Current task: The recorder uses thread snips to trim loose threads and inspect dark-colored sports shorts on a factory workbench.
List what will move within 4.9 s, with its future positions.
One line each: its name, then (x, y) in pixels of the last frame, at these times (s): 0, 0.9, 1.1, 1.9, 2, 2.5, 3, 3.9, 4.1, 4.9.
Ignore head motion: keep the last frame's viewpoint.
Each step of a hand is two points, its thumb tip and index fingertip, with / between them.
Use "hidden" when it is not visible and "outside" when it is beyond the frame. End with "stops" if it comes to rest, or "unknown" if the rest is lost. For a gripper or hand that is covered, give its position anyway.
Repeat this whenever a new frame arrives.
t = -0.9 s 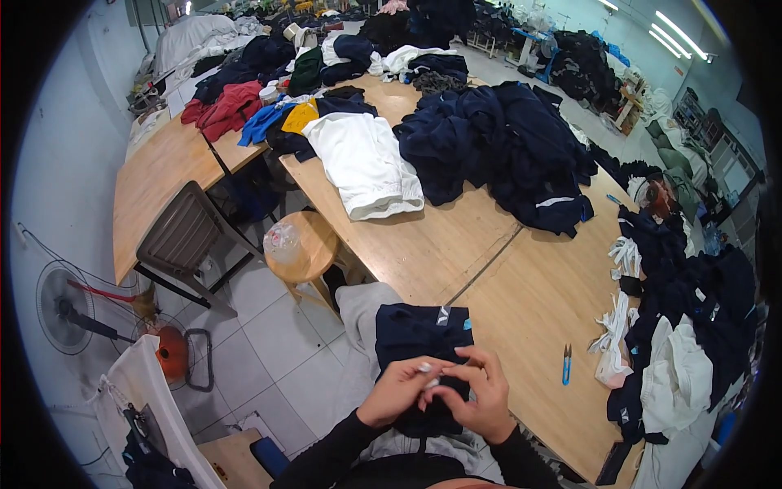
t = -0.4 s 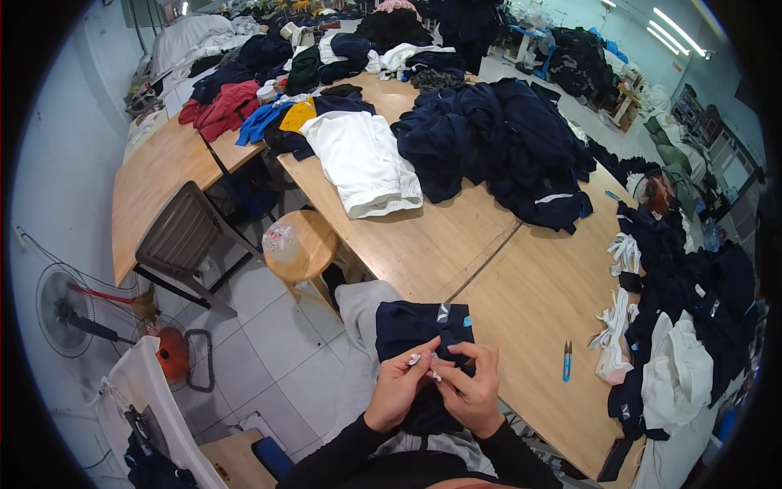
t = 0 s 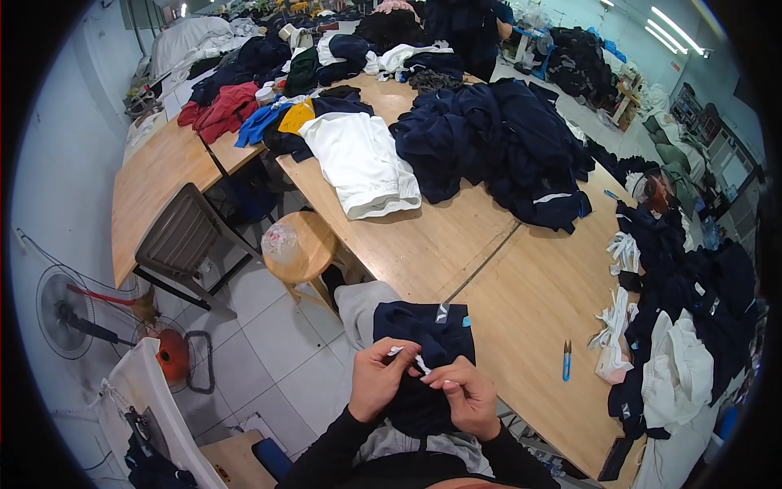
white fabric tie strip: (415, 359) (436, 364) (441, 369) (465, 390) (468, 387) (445, 375) (452, 371) (438, 368) (415, 363) (425, 356)
left hand: (415, 348)/(420, 348) (443, 358)/(441, 363) (444, 368)/(441, 363) (466, 392)/(472, 394) (461, 390)/(468, 393) (453, 385)/(450, 376) (451, 379)/(451, 369) (440, 375)/(437, 368) (424, 363)/(419, 361) (429, 361)/(435, 354)
right hand: (441, 380)/(437, 386) (447, 383)/(448, 382) (450, 383)/(453, 381) (461, 373)/(459, 367) (461, 363)/(461, 359) (454, 349)/(454, 353) (453, 344)/(455, 347) (443, 360)/(444, 345) (430, 378)/(432, 358) (441, 365)/(440, 358)

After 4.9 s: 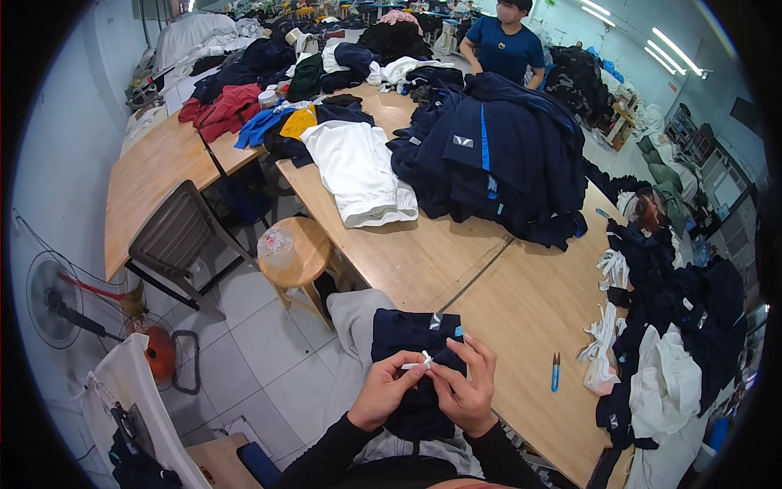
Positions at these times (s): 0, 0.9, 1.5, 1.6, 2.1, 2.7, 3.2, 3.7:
white fabric tie strip: (422, 363) (423, 365) (423, 374) (423, 378) (422, 371) (408, 371) (408, 365) (384, 356)
left hand: (424, 368)/(430, 361) (422, 371)/(424, 366) (415, 369)/(413, 366) (415, 374)/(412, 370) (417, 378)/(410, 376) (403, 361)/(396, 365) (380, 351)/(370, 349) (394, 371)/(397, 354)
right hand: (436, 372)/(436, 364) (433, 376)/(439, 371) (431, 382)/(435, 376) (432, 385)/(436, 378) (429, 381)/(439, 378) (417, 382)/(423, 374) (414, 383)/(422, 373) (409, 399)/(430, 355)

